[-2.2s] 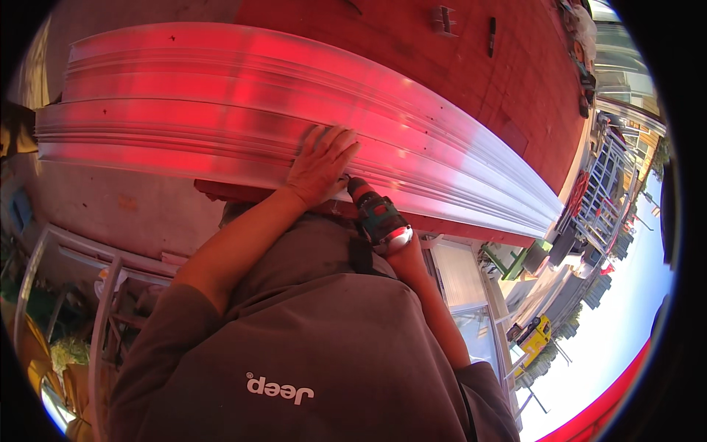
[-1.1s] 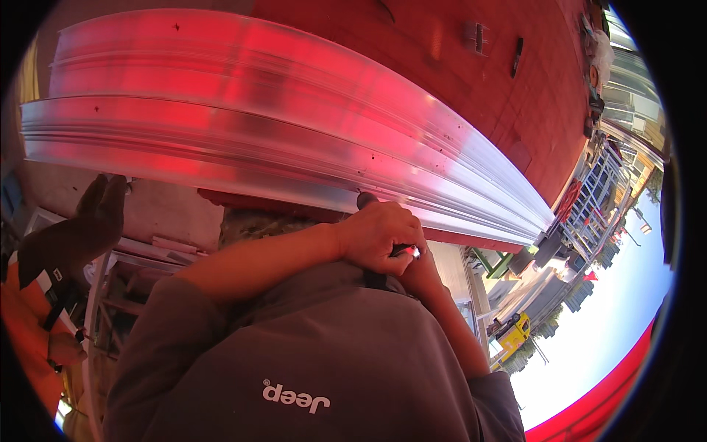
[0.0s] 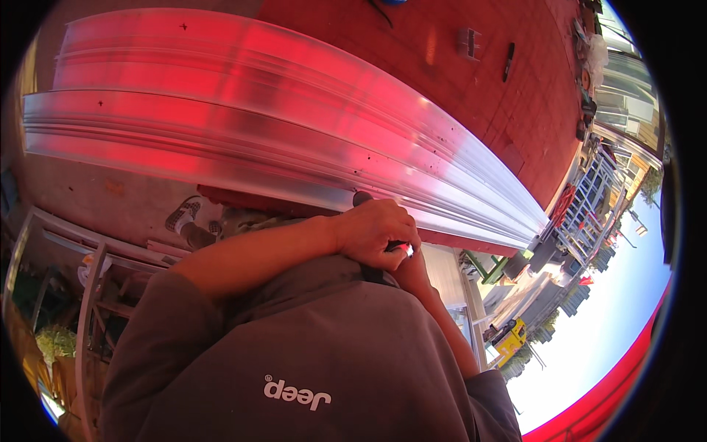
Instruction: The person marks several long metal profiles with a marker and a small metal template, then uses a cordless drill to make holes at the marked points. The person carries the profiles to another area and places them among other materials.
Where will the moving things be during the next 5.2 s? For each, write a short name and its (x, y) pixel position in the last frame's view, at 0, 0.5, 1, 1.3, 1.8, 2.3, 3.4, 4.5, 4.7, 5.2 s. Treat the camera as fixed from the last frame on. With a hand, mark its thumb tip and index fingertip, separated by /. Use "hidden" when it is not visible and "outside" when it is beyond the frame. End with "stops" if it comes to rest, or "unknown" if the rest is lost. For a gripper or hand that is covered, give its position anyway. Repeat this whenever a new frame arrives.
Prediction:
cordless drill: (378, 221) (377, 223) (378, 223) (382, 228) (384, 239) (381, 238) (377, 235) (370, 243) (370, 245) (438, 192)
left hand: (396, 250)/(410, 248) (396, 252)/(411, 250) (395, 247)/(408, 246) (400, 258)/(419, 252) (403, 271)/(421, 259) (401, 269)/(418, 257) (388, 266)/(409, 260) (347, 165)/(362, 142) (345, 165)/(362, 142) (340, 163)/(354, 141)
right hand: (377, 251)/(382, 235) (376, 249)/(381, 232) (376, 247)/(379, 232) (379, 257)/(383, 243) (378, 266)/(386, 254) (376, 263)/(384, 246) (374, 269)/(381, 248) (365, 260)/(374, 237) (365, 263)/(374, 242) (423, 217)/(444, 173)

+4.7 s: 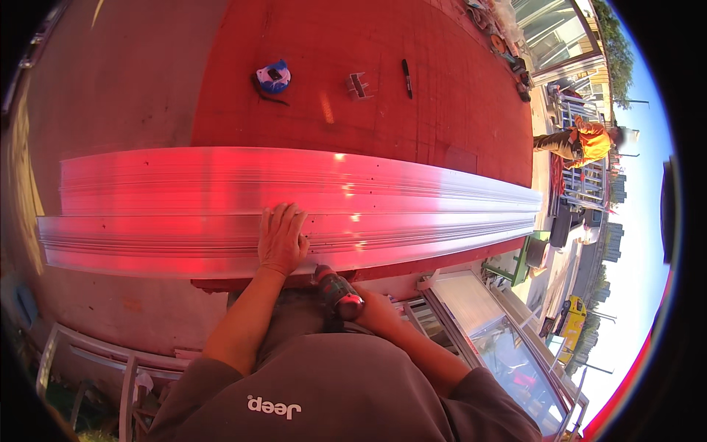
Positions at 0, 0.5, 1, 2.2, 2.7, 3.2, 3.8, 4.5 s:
cordless drill: (337, 292) (371, 224) (327, 99) (340, 101) stops
long aluminium profile: (309, 243) (309, 243) (309, 243) (410, 239) (419, 241) (420, 222) (421, 238) (421, 237)
left hand: (299, 235)/(302, 211) (295, 235)/(297, 213) (291, 242)/(290, 218) (332, 259)/(341, 252) (335, 266)/(342, 248) (345, 228)/(340, 216) (353, 253)/(348, 230) (350, 259)/(358, 230)
right hand: (343, 310)/(347, 290) (372, 251)/(375, 207) (356, 132)/(352, 111) (397, 266)/(404, 256) (419, 246)/(420, 242) (420, 229)/(423, 217) (422, 240)/(426, 227) (430, 247)/(435, 222)

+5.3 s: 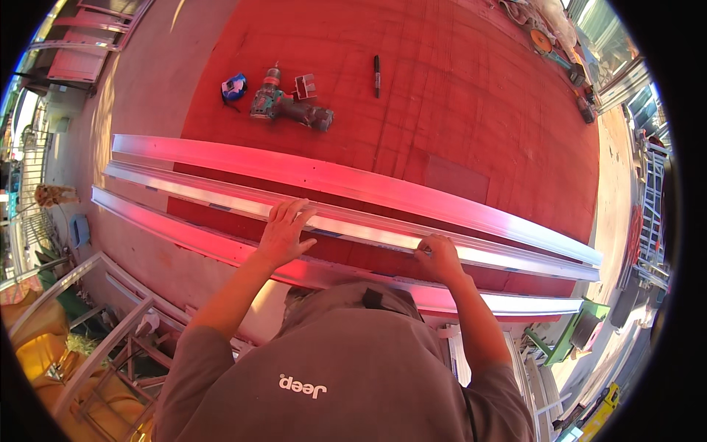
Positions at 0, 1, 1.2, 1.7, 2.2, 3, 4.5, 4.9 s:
long aluminium profile: (326, 274) (326, 274) (326, 274) (326, 274) (326, 274) (281, 283) (420, 319) (545, 361)
long aluminium profile: (337, 221) (351, 207) (350, 207) (325, 225) (312, 245) (312, 253) (387, 259) (486, 263)
long aluminium profile: (342, 180) (356, 185) (355, 186) (307, 221) (289, 256) (289, 262) (412, 279) (537, 314)
left hand: (311, 242)/(314, 211) (305, 196)/(313, 159) (307, 196)/(313, 158) (294, 240)/(297, 201) (261, 266)/(257, 238) (245, 263)/(218, 236) (288, 295)/(293, 257) (454, 374)/(505, 343)
right hand: (419, 252)/(422, 248) (444, 226)/(446, 192) (444, 223)/(448, 190) (443, 262)/(444, 232) (392, 289)/(397, 268) (377, 305)/(383, 275) (412, 314)/(428, 296) (544, 340)/(563, 331)

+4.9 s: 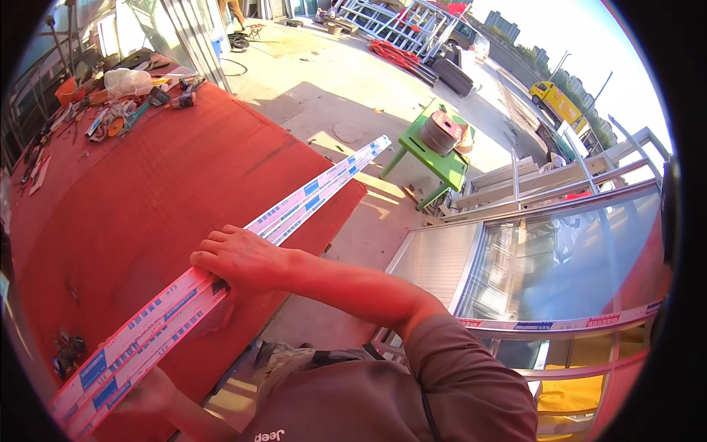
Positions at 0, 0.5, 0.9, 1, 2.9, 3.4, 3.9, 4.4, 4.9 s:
long aluminium profile: (199, 309) (318, 151) (344, 111) (350, 101) (367, 12) outside outside outside outside
long aluminium profile: (191, 301) (303, 151) (333, 110) (339, 99) (362, 13) outside outside outside outside
long aluminium profile: (184, 291) (299, 143) (331, 102) (337, 91) (361, 11) outside outside outside outside
left hand: (104, 403)/(91, 364) (194, 175)/(205, 136) (288, 92)/(258, 81) (309, 86)/(282, 75) (356, 5)/(354, 4) unknown
right hand: (218, 287)/(198, 264) (312, 163)/(313, 139) (346, 122)/(350, 98) (355, 112)/(355, 89) (359, 15)/(361, 10) outside outside (349, 55)/(351, 58) (327, 32)/(328, 34)

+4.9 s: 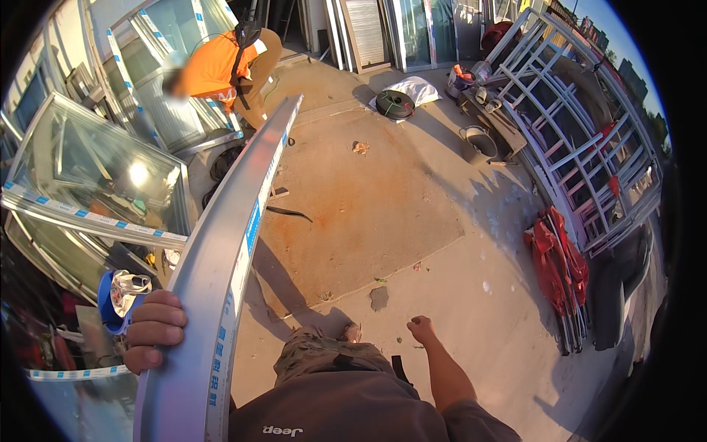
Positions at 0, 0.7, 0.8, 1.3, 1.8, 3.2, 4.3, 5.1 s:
long aluminium profile: (225, 315) (300, 25) (307, 18) outside outside outside outside (186, 1)
long aluminium profile: (218, 313) (297, 24) (305, 18) outside outside outside outside (186, 1)
long aluminium profile: (199, 307) (289, 22) (298, 15) outside outside outside outside (184, 2)
left hand: (176, 384)/(159, 355) (280, 25)/(275, 18) (290, 17)/(286, 10) outside outside outside outside (184, 1)/(183, 1)
right hand: (405, 325)/(411, 321) (415, 208)/(417, 214) (418, 207)/(420, 213) (390, 80)/(392, 84) (373, 72)/(376, 76) (307, 34)/(309, 33) (249, 21)/(252, 21) (193, 19)/(191, 19)

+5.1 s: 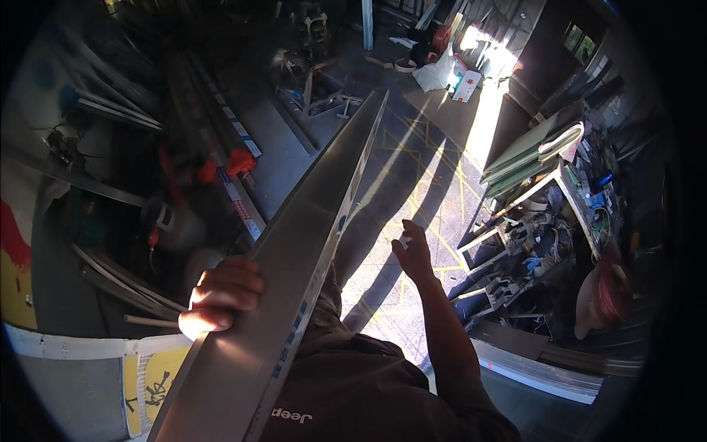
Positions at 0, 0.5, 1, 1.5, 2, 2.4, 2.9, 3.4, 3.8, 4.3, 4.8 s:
long aluminium profile: (298, 320) (333, 169) (357, 100) (280, 91) (265, 74) (279, 95) (276, 81) (253, 76) (261, 95) (275, 137) (278, 144)
long aluminium profile: (288, 316) (326, 167) (351, 100) (277, 87) (261, 75) (277, 96) (275, 81) (253, 76) (261, 95) (276, 137) (278, 143)
long aluminium profile: (267, 304) (307, 163) (341, 100) (274, 83) (254, 75) (276, 96) (274, 82) (253, 76) (260, 95) (276, 137) (279, 143)
left hand: (226, 339)/(226, 320) (280, 96)/(284, 88) (321, 50)/(328, 48) (288, 52)/(295, 45) (257, 55)/(266, 60) (280, 84)/(284, 94) (281, 84)/(284, 94) (253, 86)/(257, 97) (257, 108)/(262, 122) (274, 128)/(273, 139) (277, 133)/(278, 144)
right hand: (393, 244)/(403, 221) (349, 100)/(348, 61) (361, 91)/(364, 77) (358, 94)/(356, 80) (345, 100)/(354, 99) (373, 152)/(373, 152) (330, 119)/(338, 129) (270, 95)/(281, 105) (269, 108)/(277, 114) (267, 141)/(269, 146) (271, 137)/(271, 141)

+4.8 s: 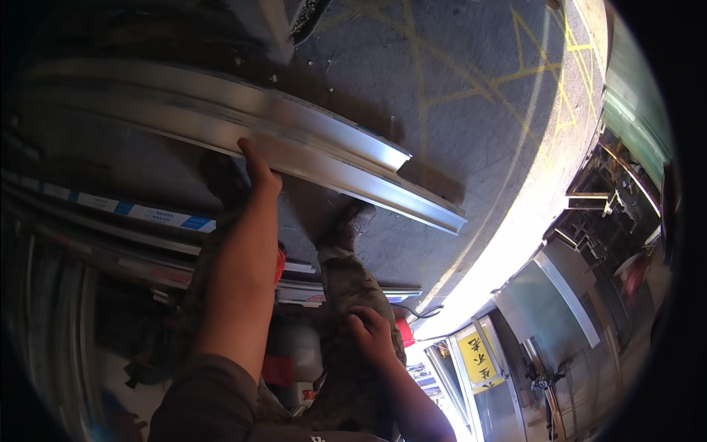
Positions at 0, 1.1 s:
left hand: (238, 141)/(254, 138) (40, 315)/(55, 296)

